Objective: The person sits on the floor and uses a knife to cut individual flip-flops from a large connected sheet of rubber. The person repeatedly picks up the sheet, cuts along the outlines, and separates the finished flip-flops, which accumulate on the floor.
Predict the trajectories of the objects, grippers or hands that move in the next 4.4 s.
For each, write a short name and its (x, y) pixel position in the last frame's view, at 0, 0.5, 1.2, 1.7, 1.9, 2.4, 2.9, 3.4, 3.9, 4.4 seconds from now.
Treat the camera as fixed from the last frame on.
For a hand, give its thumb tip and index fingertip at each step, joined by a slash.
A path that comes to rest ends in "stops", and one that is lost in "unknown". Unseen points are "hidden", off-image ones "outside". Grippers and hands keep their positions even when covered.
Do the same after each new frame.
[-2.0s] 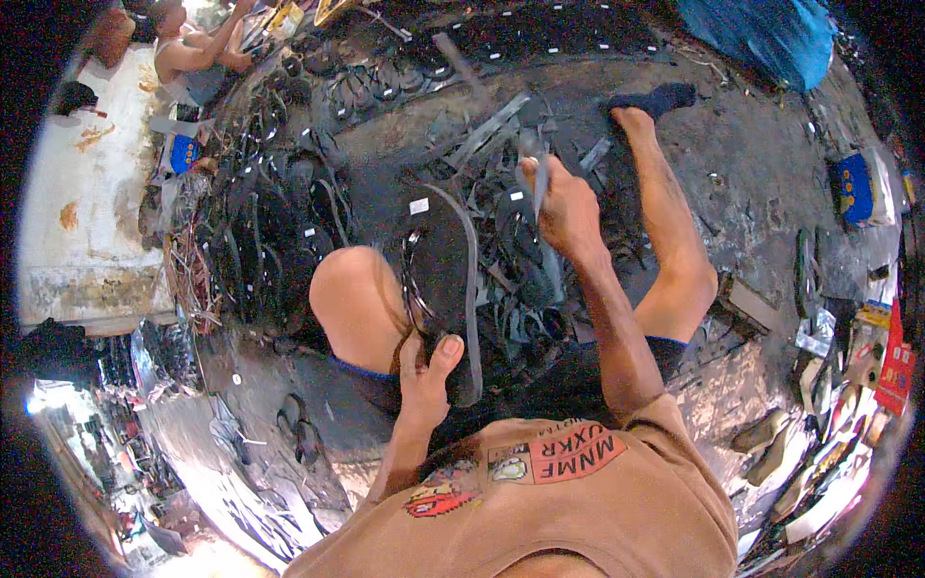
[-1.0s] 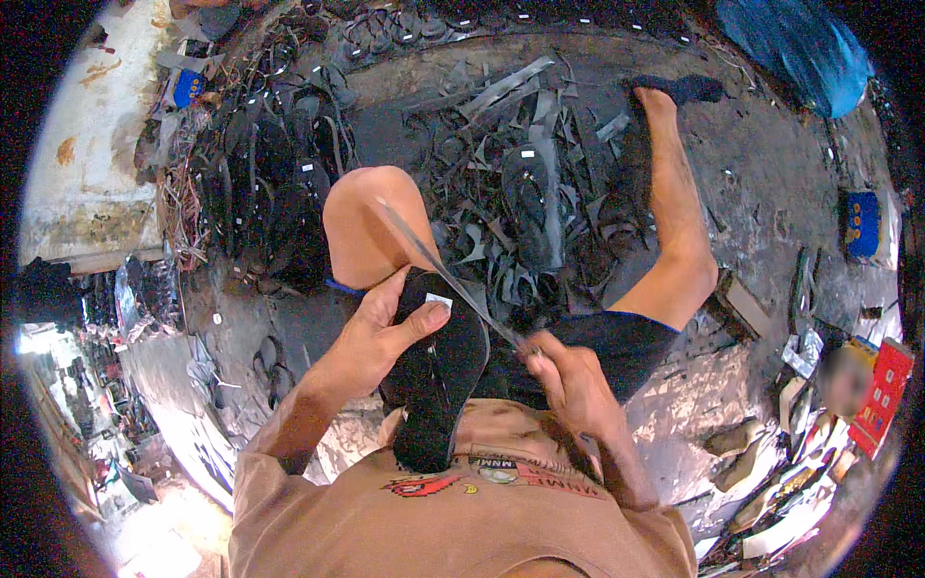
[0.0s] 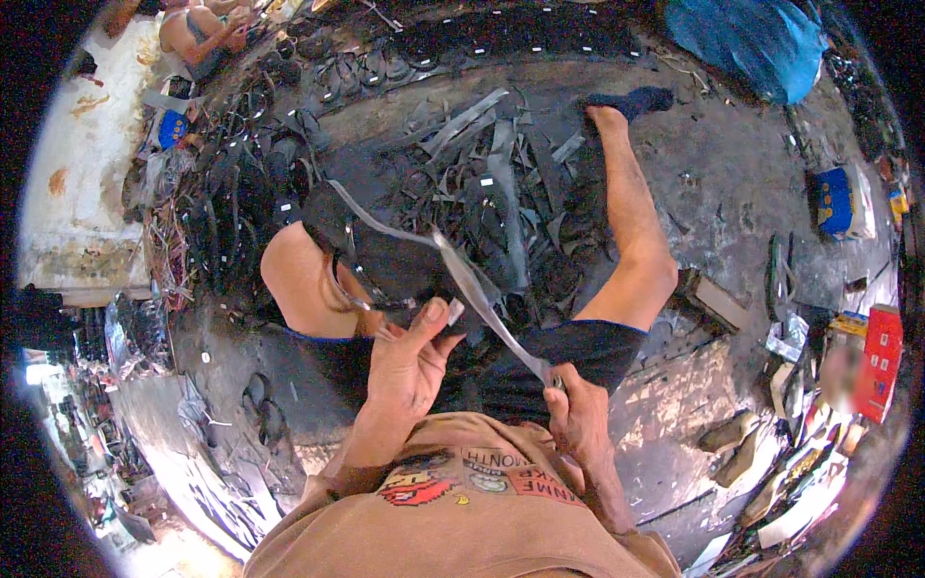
long knife: (499, 325) (571, 219) (719, 300) (637, 245) (530, 251) (486, 248) (445, 277) (398, 218) (503, 99) (460, 254)
black flip-flop: (491, 220) (491, 220) (491, 220) (435, 161) (415, 184) (404, 221) (401, 236) (409, 247) (415, 246) (417, 351)
thin rubber offcut: hidden hidden hidden hidden hidden hidden hidden (451, 229) (595, 145) (595, 145)
left hand: (438, 313)/(416, 290) (403, 328)/(397, 291) (515, 250)/(478, 237) (441, 183)/(446, 172) (425, 200)/(430, 195) (432, 255)/(423, 233) (402, 243)/(408, 248) (409, 262)/(419, 264) (428, 292)/(420, 280) (396, 269)/(407, 264)
right hand: (540, 385)/(549, 377) (563, 258)/(546, 274) (716, 308)/(692, 312) (615, 301)/(594, 289) (547, 345)/(544, 335) (535, 331)/(545, 323) (492, 358)/(502, 355) (462, 288)/(470, 267) (499, 162)/(492, 175) (530, 350)/(515, 343)

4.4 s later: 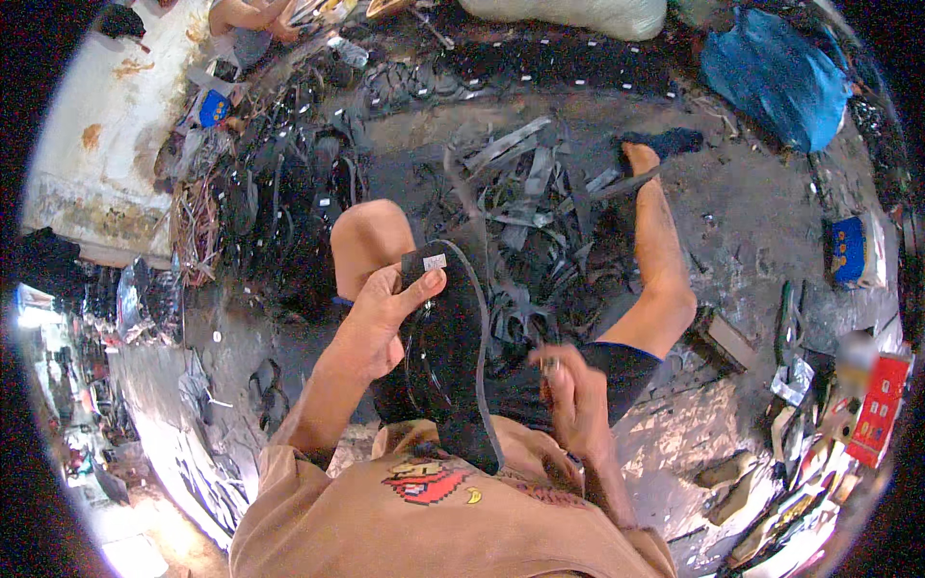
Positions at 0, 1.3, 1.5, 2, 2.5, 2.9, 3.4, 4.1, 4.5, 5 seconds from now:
long knife: (499, 267) (653, 211) (533, 284) (490, 258) (451, 250) (429, 217) (582, 161) (497, 344) (486, 219) (699, 331)
black flip-flop: (448, 354) (429, 211) (445, 214) (456, 273) (423, 270) (429, 284) (487, 299) (435, 371) (503, 378) (219, 195)
left hand: (443, 273)/(450, 270) (450, 233)/(451, 211) (477, 242)/(470, 224) (500, 333)/(489, 294) (453, 308)/(444, 283) (453, 340)/(446, 314) (492, 382)/(462, 313) (448, 304)/(451, 300) (514, 347)/(515, 312) (174, 221)/(179, 223)
right hand: (555, 365)/(540, 358) (623, 297)/(606, 286) (568, 385)/(559, 373) (549, 336)/(553, 328) (495, 337)/(502, 331) (480, 278)/(484, 277) (503, 230)/(502, 232) (545, 402)/(553, 393) (522, 240)/(518, 222) (737, 309)/(724, 305)

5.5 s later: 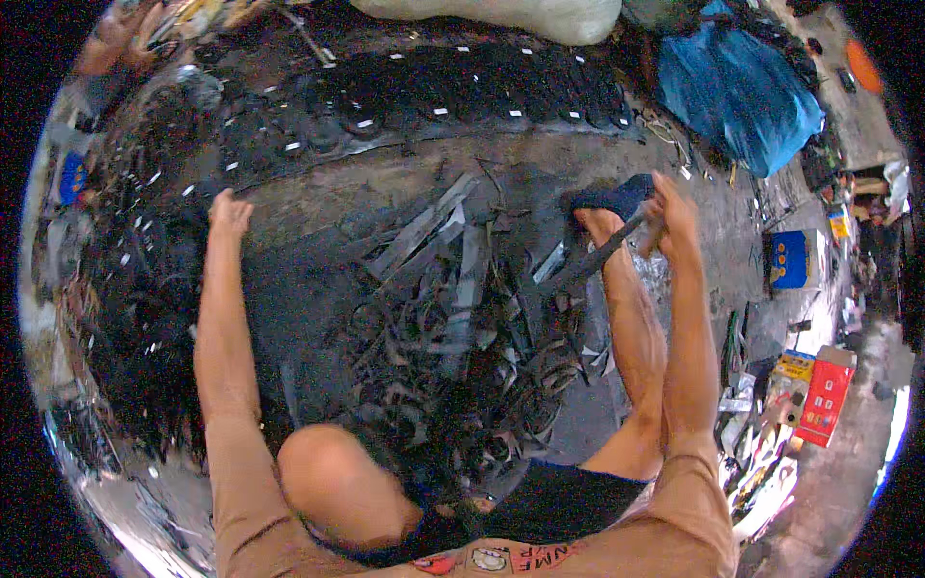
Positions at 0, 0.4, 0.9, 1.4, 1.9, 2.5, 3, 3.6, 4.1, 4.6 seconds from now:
long knife: (653, 231) (585, 126) (591, 135) (814, 209) (696, 445) (659, 448) (678, 415) (696, 405) (649, 427) (648, 435)
long rubber sheet of flip-flops: (426, 98) (426, 110) (390, 116) (605, 266) (723, 354) (683, 297) (671, 303) (668, 292) (668, 292) (654, 281)
left hand: (226, 188)/(230, 189) (203, 143)/(207, 144) (119, 144)/(113, 138) (218, 197)/(206, 149) (660, 352)/(686, 266) (659, 236)/(640, 226) (545, 251)/(544, 226) (562, 418)/(576, 408) (539, 432)/(561, 423) (471, 344)/(465, 335)
right hand: (654, 175)/(652, 178) (583, 114)/(598, 117) (562, 121)/(575, 120) (770, 216)/(782, 213) (668, 462)/(664, 457) (647, 466)/(638, 466) (662, 447)/(655, 445) (670, 441)/(685, 431) (638, 462)/(651, 449) (637, 446)/(648, 431)

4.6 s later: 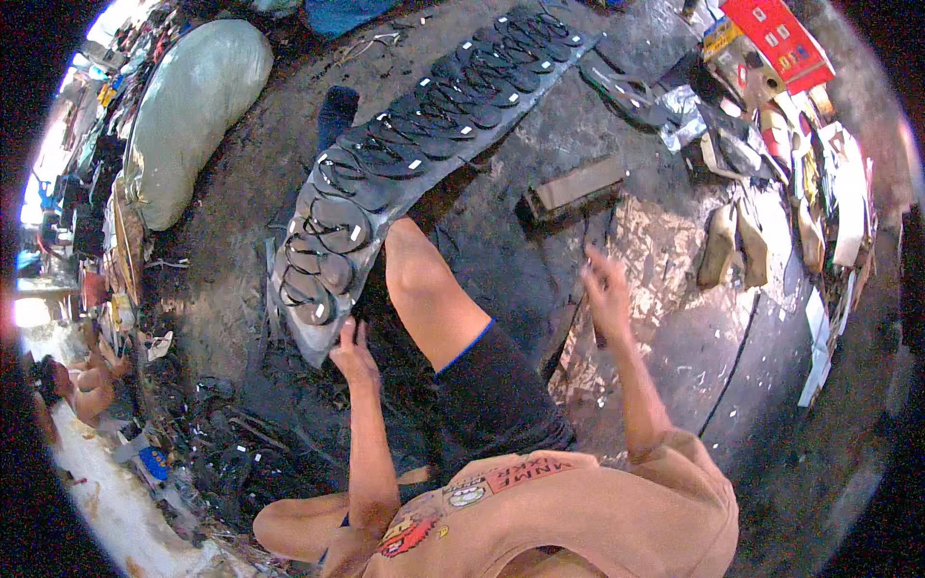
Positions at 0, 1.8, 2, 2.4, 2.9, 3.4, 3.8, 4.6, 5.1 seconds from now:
long knife: (588, 246) (401, 391) (362, 368) (355, 356) (296, 334) (511, 228) (387, 370) (375, 357) (309, 355)
long rubber sheet of flip-flops: (397, 152) (383, 228) (375, 230) (371, 235) (393, 209) (415, 194) (371, 228) (390, 227) (396, 227)
black flip-flop: hidden hidden hidden hidden hidden (348, 326) (281, 355) (298, 364) (305, 385)
wide rubber offcut: hidden (307, 351) (309, 355) (308, 354) (343, 458) hidden hidden hidden hidden
left hand: (345, 323)/(347, 320) (333, 387)/(356, 402) (338, 391)/(358, 407) (327, 392)/(350, 410) (263, 475)/(280, 458) (363, 327)/(386, 327) (281, 362)/(299, 363) (303, 373)/(321, 376) (311, 403)/(323, 401)
right hand: (586, 266)/(586, 243) (448, 438)/(467, 433) (397, 405)/(419, 397) (370, 377)/(363, 362) (286, 345)/(308, 341) (510, 322)/(509, 320) (434, 432)/(451, 426) (388, 369)/(374, 352) (320, 353)/(327, 336)

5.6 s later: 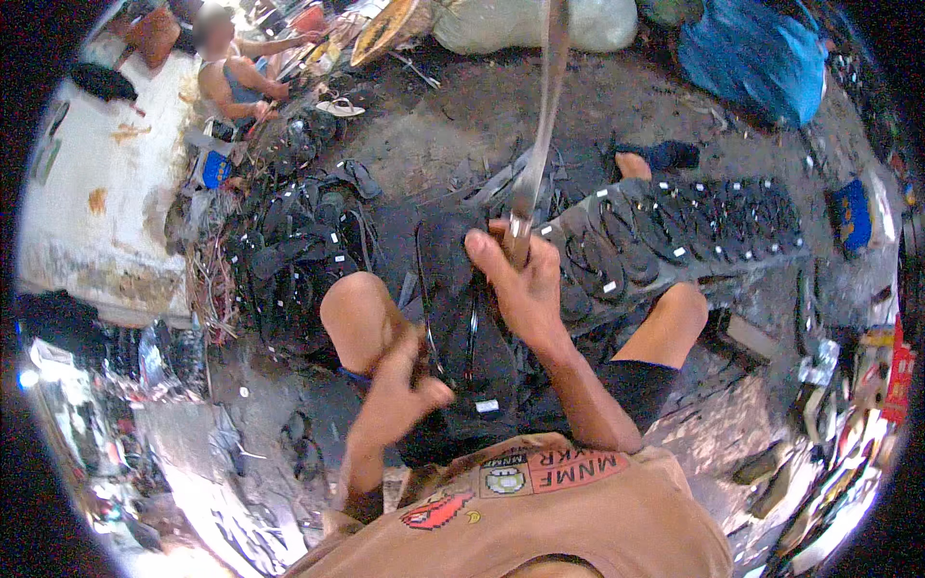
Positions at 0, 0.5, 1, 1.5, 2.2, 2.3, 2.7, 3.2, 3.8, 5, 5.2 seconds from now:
long knife: (538, 159) (500, 375) (442, 304) (479, 252) (520, 340) (521, 330) (473, 293) (488, 352) (502, 210) (416, 307) (399, 301)
black flip-flop: (465, 318) (435, 399) (438, 394) (478, 389) (416, 261) (417, 260) (435, 295) (427, 297) (443, 305) (444, 393) (450, 393)
left hand: (466, 376)/(443, 322) (410, 311)/(440, 314) (428, 325)/(442, 320) (462, 313)/(470, 305) (422, 254)/(433, 245) (431, 263)/(434, 251) (463, 323)/(456, 294) (432, 296)/(435, 296) (453, 342)/(446, 330) (450, 340)/(457, 340) (453, 345)/(461, 341)
right hand: (471, 236)/(483, 253) (550, 434)/(549, 430) (521, 337)/(520, 313) (484, 248)/(488, 240) (550, 416)/(551, 406) (553, 398)/(558, 389) (544, 368)/(553, 361) (543, 426)/(549, 422) (504, 208)/(505, 219) (497, 340)/(500, 317) (496, 315)/(503, 314)

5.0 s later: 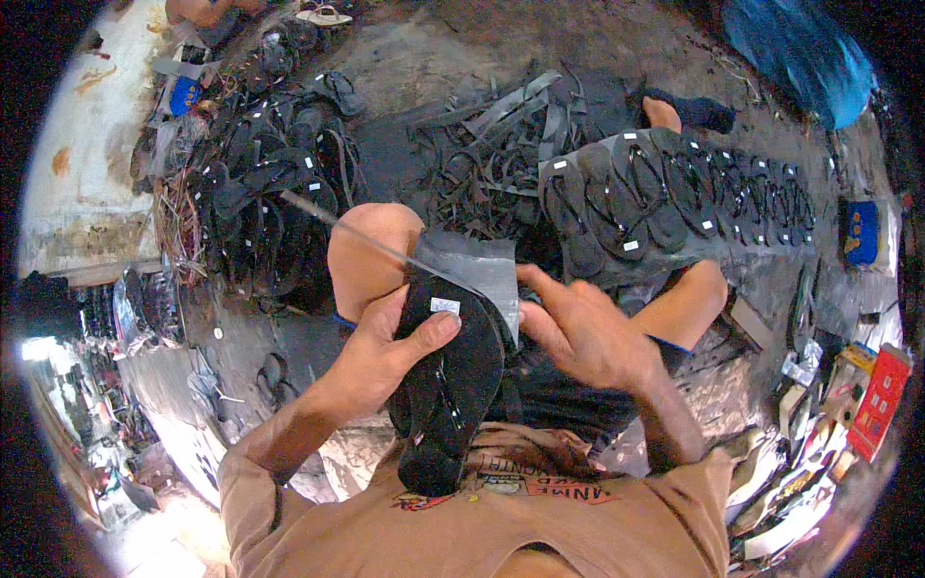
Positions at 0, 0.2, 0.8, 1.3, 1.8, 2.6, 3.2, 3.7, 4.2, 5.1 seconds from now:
long knife: (412, 262) (392, 255) (550, 262) (466, 269) (759, 250) (602, 284) (556, 230) (547, 254) (540, 285) (519, 364)
long rubber sheet of flip-flops: (679, 199) (679, 199) (679, 199) (679, 199) (679, 199) (674, 189) (667, 194) (666, 195) (665, 200) (696, 232)
black flip-flop: (448, 379) (453, 374) (450, 221) (445, 285) (209, 189) hidden hidden hidden hidden hidden
black flip-flop: (569, 220) (569, 220) (569, 220) (569, 220) (569, 220) (526, 179) (536, 189) (531, 199) (525, 209) (454, 399)
left hand: (460, 316)/(464, 307) (461, 318)/(467, 305) (468, 250)/(464, 222) (469, 341)/(464, 318) (222, 227)/(258, 191) (530, 169)/(527, 189) (542, 187)/(534, 194) (535, 201)/(538, 209) (528, 209)/(526, 220) (436, 302)/(448, 288)
right hand: (515, 313)/(516, 278) (516, 283)/(520, 276) (581, 371)/(576, 371) (549, 347)/(555, 343) (735, 296)/(702, 282) (592, 366)/(591, 369) (573, 283)/(578, 305) (541, 263)/(547, 242) (565, 195)/(552, 196) (560, 437)/(567, 426)

